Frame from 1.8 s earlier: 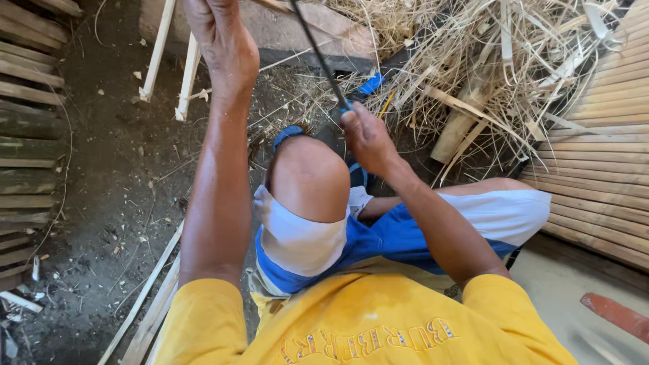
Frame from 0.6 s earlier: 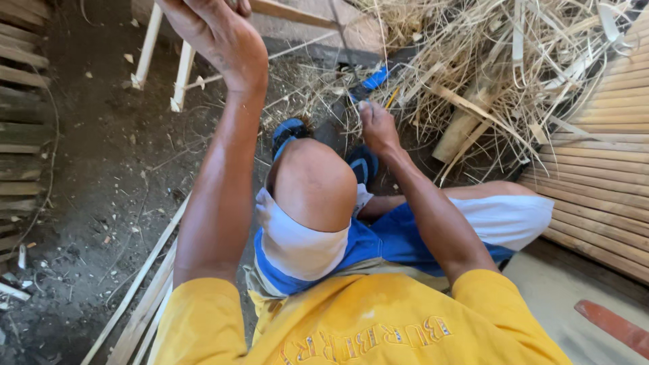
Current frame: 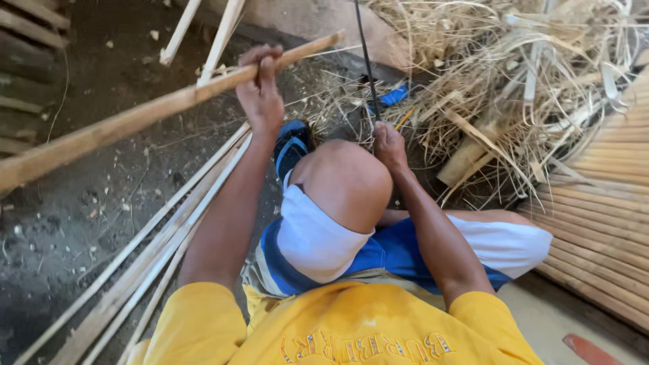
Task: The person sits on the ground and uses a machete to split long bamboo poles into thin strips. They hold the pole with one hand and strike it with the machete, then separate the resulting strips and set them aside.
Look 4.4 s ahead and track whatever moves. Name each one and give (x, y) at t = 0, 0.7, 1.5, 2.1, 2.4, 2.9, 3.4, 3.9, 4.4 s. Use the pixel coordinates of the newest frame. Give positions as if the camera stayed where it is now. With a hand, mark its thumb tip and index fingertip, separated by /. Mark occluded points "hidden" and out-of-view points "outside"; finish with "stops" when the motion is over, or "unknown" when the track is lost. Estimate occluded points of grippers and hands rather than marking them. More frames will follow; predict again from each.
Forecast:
machete with blue handle: (366, 59) (326, 71) (328, 76) (331, 69) (334, 67) (352, 57) (378, 57) (348, 68) (343, 65)
long tan bamboo strip: (157, 107) (173, 270) (197, 234) stops
long pale bamboo strip: hidden hidden hidden (237, 48) (287, 52) (290, 42) (349, 79) (352, 75) (352, 69)
left hand: (271, 60)/(272, 53) (219, 185)/(221, 184) (233, 72)/(215, 59) (219, 66)/(205, 68) (269, 80)/(276, 79) (282, 66)/(288, 58) (309, 136)/(318, 129) (314, 131)/(317, 144) (314, 129)/(315, 142)
right hand: (380, 122)/(379, 135) (360, 123)/(364, 131) (352, 135)/(363, 135) (355, 136)/(364, 133) (356, 128)/(364, 127) (365, 121)/(371, 124) (398, 120)/(408, 116) (392, 119)/(407, 117) (390, 116)/(403, 116)

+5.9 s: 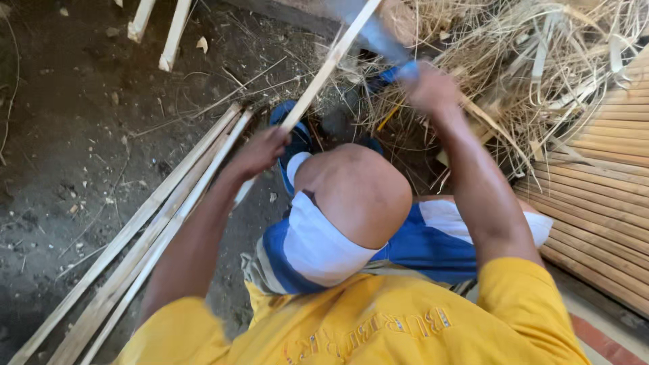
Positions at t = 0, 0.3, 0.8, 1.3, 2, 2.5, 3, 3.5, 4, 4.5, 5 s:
machete with blue handle: (373, 35) (333, 42) (368, 42) (318, 91) (361, 43) (419, 50) (401, 60) (416, 46) (362, 52) (370, 45) (409, 42)
long pale bamboo strip: (312, 91) (321, 83) (323, 100) (331, 93) (327, 94) (300, 133) (293, 126) (325, 122) (313, 115) (296, 132) (291, 144)
left hand: (286, 126)/(289, 144) (303, 108)/(310, 118) (307, 103)/(315, 118) (302, 123)/(302, 140) (317, 107)/(319, 120) (276, 149)/(274, 165) (299, 135)/(301, 135) (333, 103)/(336, 113) (315, 118)/(314, 132) (293, 139)/(291, 153) (279, 143)/(281, 159)
right hand: (391, 83)/(400, 84) (379, 97)/(395, 99) (393, 91)/(407, 97) (401, 87)/(415, 88) (390, 94)/(405, 96) (428, 80)/(440, 90) (409, 85)/(421, 92) (420, 81)/(430, 92) (384, 99)/(399, 98) (388, 89)/(403, 90) (419, 72)/(430, 80)

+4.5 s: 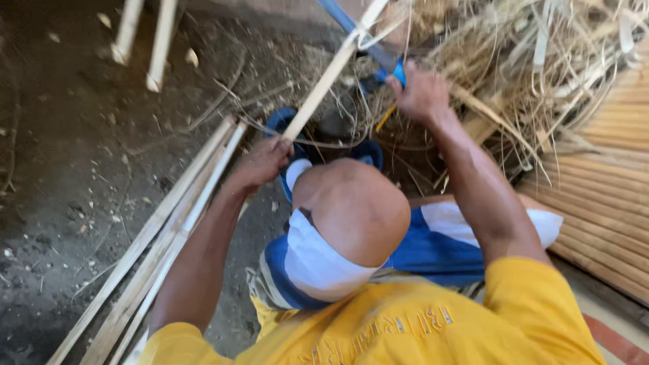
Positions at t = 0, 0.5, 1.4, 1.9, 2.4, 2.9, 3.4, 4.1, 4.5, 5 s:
machete with blue handle: (362, 39) (403, 31) (355, 36) (292, 89) (299, 96) (302, 113) (291, 123) (388, 35) (321, 55) (318, 81)
long pale bamboo strip: (291, 134) (287, 146) (267, 139) (276, 116) (278, 117) (270, 128) (280, 127) (267, 144) (274, 126) (262, 132)
left hand: (288, 141)/(287, 155) (274, 146)/(278, 162) (257, 152)/(256, 167) (279, 127)/(276, 124) (269, 137)/(267, 131) (266, 144)/(258, 144) (274, 138)/(267, 141) (270, 153)/(260, 142) (275, 137)/(265, 137) (255, 150)/(251, 147)
right hand: (383, 82)/(400, 82) (415, 63)/(428, 70) (408, 80)/(422, 85) (359, 125)/(376, 118) (373, 113)/(390, 110) (376, 120)/(393, 115) (369, 121)/(383, 114) (415, 80)/(427, 90) (364, 117)/(382, 113) (386, 92)/(404, 92)

